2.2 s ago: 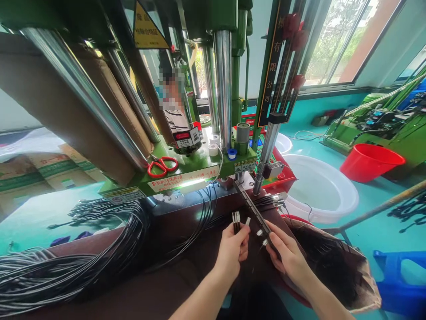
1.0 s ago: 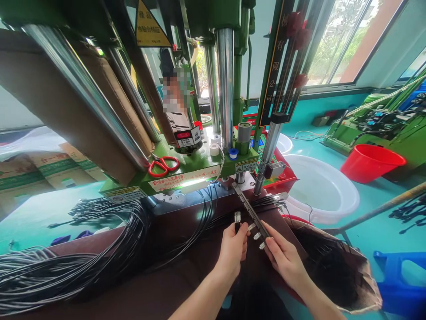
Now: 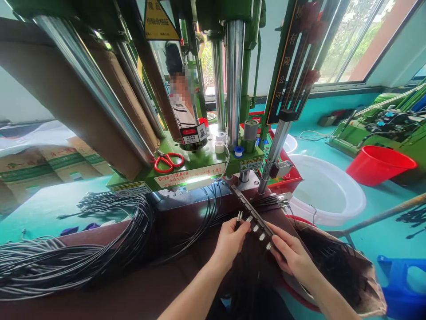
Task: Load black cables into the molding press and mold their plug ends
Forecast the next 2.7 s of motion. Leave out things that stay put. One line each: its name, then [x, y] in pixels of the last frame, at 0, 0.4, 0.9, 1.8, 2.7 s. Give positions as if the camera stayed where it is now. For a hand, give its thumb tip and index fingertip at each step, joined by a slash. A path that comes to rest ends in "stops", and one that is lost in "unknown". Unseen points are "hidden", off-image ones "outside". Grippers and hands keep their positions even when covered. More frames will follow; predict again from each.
slotted metal fixture bar: [253, 212] [251, 216] [253, 218] [247, 221] [249, 226]
bunch of black cables with metal plugs: [248, 233] [249, 238] [249, 240] [245, 242] [247, 248]
left hand: [251, 219]/[247, 231] [248, 220]/[244, 230] [236, 214]/[235, 226] [237, 215]/[237, 227] [235, 218]/[228, 238]
right hand: [272, 235]/[262, 222] [269, 238]/[258, 224] [272, 235]/[261, 224] [267, 243]/[258, 228] [269, 245]/[257, 232]

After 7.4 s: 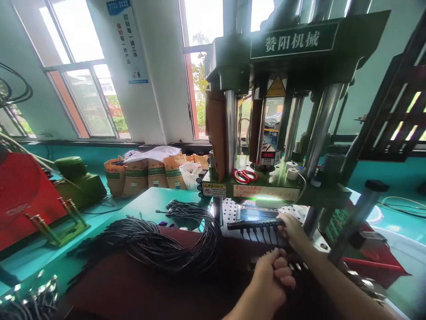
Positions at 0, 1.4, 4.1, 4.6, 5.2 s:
slotted metal fixture bar: [276, 260] [276, 260] [269, 221] hidden hidden
slotted metal fixture bar: [255, 224] [278, 243] hidden hidden hidden
bunch of black cables with metal plugs: [293, 273] [293, 273] [270, 234] [264, 232] [265, 231]
bunch of black cables with molded plugs: [268, 242] [193, 214] hidden hidden hidden
left hand: [278, 251]/[284, 255] [190, 205]/[186, 209] [265, 217]/[265, 218] [247, 211]/[247, 209] [255, 211]/[256, 210]
right hand: [280, 213]/[278, 219] [301, 248]/[297, 245] unknown

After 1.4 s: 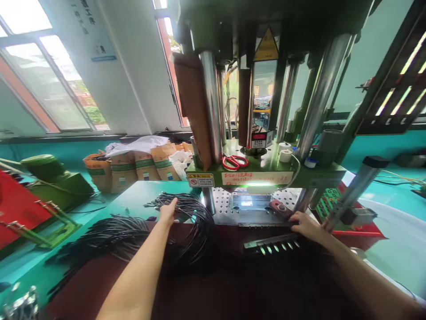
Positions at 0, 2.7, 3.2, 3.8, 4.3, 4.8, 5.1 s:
slotted metal fixture bar: [272, 240] [262, 204] hidden hidden hidden hidden hidden
bunch of black cables with metal plugs: [280, 255] [263, 216] [258, 215] [258, 214] [258, 216] stops
left hand: [178, 197]/[175, 201] [258, 201]/[258, 202] [240, 197]/[240, 195] [247, 196]/[249, 195] [248, 193]/[251, 194] [253, 194]/[254, 195] [253, 194]/[254, 194]

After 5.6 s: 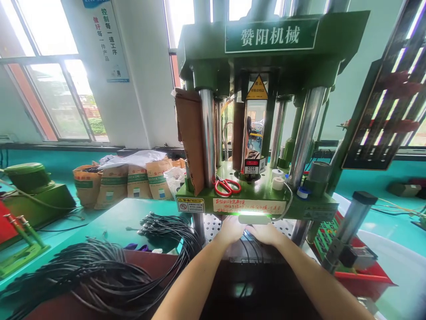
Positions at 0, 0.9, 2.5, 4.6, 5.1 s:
bunch of black cables with metal plugs: [250, 246] [256, 261] stops

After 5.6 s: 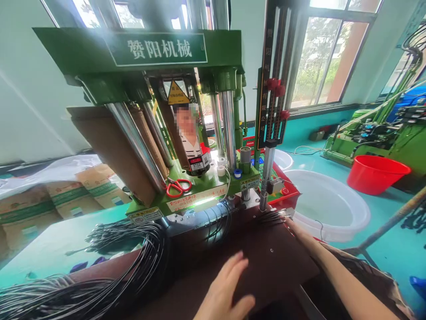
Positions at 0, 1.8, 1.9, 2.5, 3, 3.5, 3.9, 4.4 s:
bunch of black cables with metal plugs: hidden [307, 263] [287, 272] [276, 266] [271, 286] [239, 307] [172, 244] [280, 265]
right hand: [286, 216]/[277, 218] [299, 252]/[291, 264] unknown

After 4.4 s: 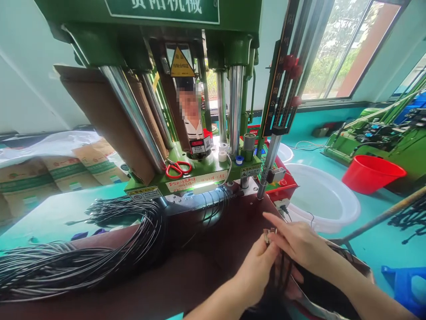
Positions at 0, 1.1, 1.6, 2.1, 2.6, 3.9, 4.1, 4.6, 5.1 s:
slotted metal fixture bar: hidden [233, 188] [258, 222] [264, 214] [263, 215] [258, 220] [258, 220] stops
bunch of black cables with metal plugs: [274, 247] [242, 248] [250, 248] [261, 242] [247, 232] [247, 234] [246, 234] [233, 227] [241, 233]
left hand: [280, 236]/[287, 246] [248, 240]/[249, 252] [259, 242]/[253, 248] [273, 238]/[265, 245] [255, 225]/[254, 235] [262, 228]/[256, 238] [260, 228]/[255, 239] [243, 218]/[241, 229] [253, 224]/[246, 234]
right hand: [272, 239]/[261, 221] [243, 201]/[236, 198] [274, 245]/[262, 231] [277, 234]/[269, 225] [276, 234]/[271, 223] [275, 237]/[266, 226] stops

